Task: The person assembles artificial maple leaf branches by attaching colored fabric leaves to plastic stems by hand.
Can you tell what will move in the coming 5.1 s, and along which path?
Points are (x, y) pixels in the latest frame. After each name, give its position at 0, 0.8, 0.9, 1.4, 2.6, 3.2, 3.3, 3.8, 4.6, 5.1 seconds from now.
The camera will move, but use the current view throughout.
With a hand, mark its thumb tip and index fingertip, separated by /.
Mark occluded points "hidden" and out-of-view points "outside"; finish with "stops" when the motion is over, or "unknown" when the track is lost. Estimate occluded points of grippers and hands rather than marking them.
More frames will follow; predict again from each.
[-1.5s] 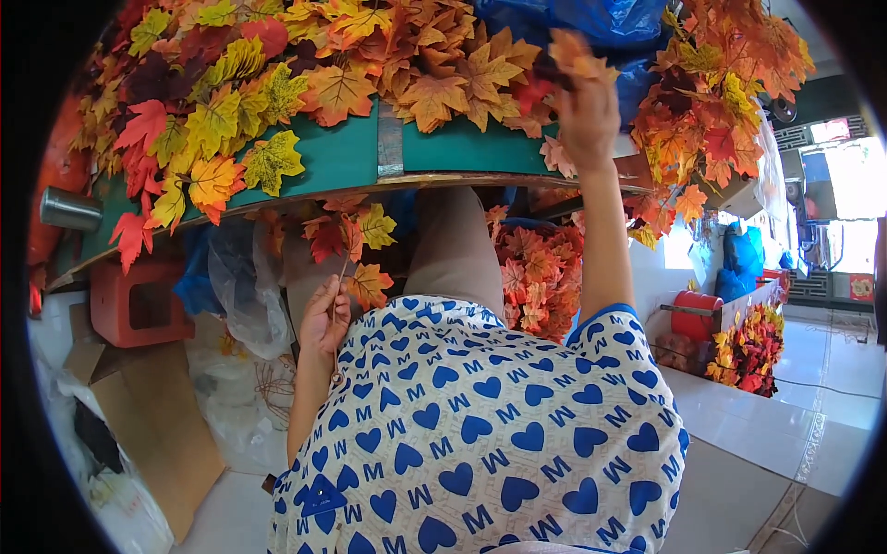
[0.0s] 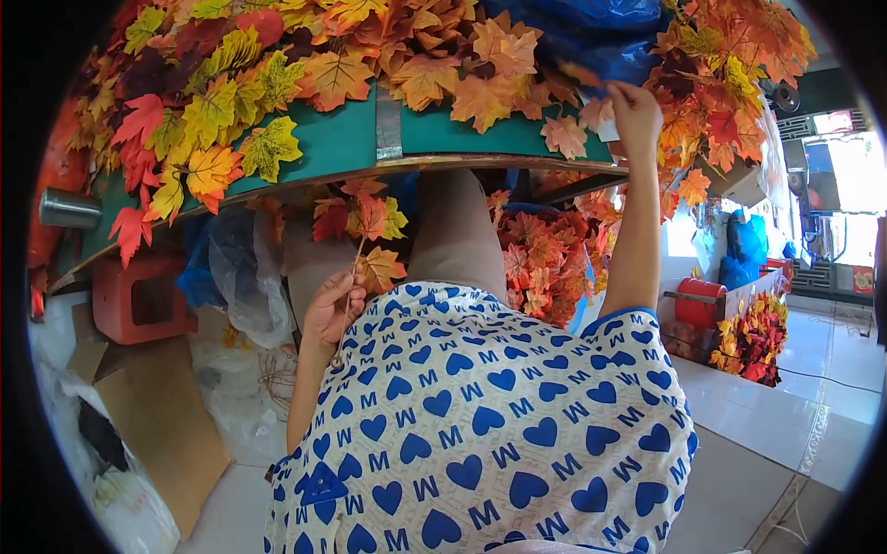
artificial maple branch with plastic stem: (364, 235) (314, 230) (314, 231) (316, 232) (316, 232) (324, 233) (327, 226) (374, 227) (338, 215) (313, 212)
peach-orange fabric maple leaf: (581, 75) (398, 208) (396, 212) (390, 216) (383, 220) hidden hidden hidden hidden hidden
yellow-orange fabric maple leaf: (427, 80) (427, 80) (427, 80) (427, 80) (427, 80) (427, 80) (427, 80) (413, 82) outside (400, 192)
left hand: (347, 278)/(355, 271) (347, 261)/(341, 245) (347, 261)/(341, 244) (345, 259)/(337, 242) (342, 250)/(336, 237) (347, 251)/(344, 250) (344, 259)/(344, 255) (360, 265)/(367, 255) (348, 248)/(352, 234) (342, 244)/(329, 223)
right hand: (609, 87)/(608, 82) (365, 231)/(360, 229) (365, 233)/(359, 231) (360, 237)/(357, 242) (352, 242)/(349, 246) (376, 265)/(363, 242) (374, 266)/(367, 245) (413, 102)/(401, 84) outside (354, 222)/(351, 227)

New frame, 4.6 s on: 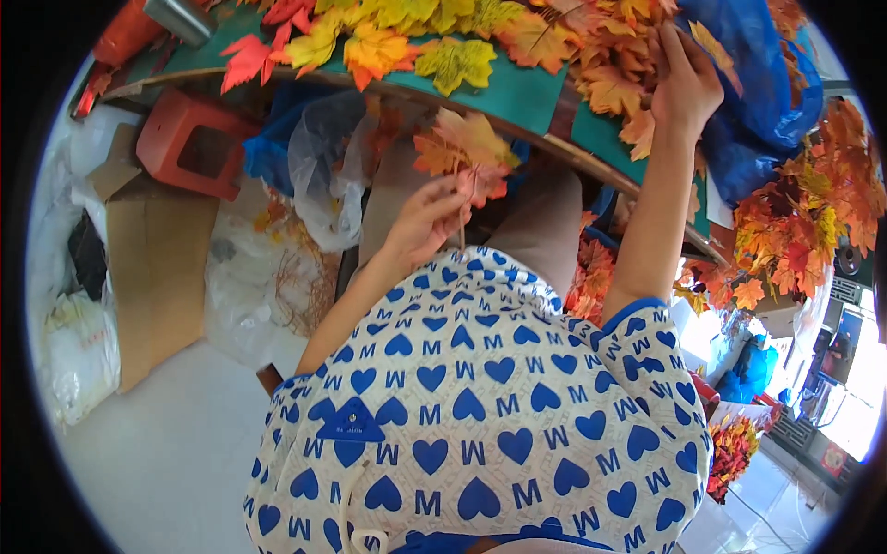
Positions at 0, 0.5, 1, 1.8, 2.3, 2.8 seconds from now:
artificial maple branch with plastic stem: (466, 159) (447, 145) (443, 143) (443, 147) (446, 147) (462, 150)
yellow-orange fabric maple leaf: (715, 55) (525, 169) (515, 171) (513, 175) (514, 177) (525, 196)
left hand: (460, 194)/(468, 183) (462, 187)/(455, 162) (457, 186)/(451, 164) (460, 192)/(456, 174) (460, 194)/(458, 178) (469, 198)/(462, 189)
right hand: (664, 32)/(666, 26) (484, 173)/(475, 176) (478, 174)/(469, 176) (480, 175)/(469, 180) (479, 178)/(467, 184) (483, 205)/(481, 205)

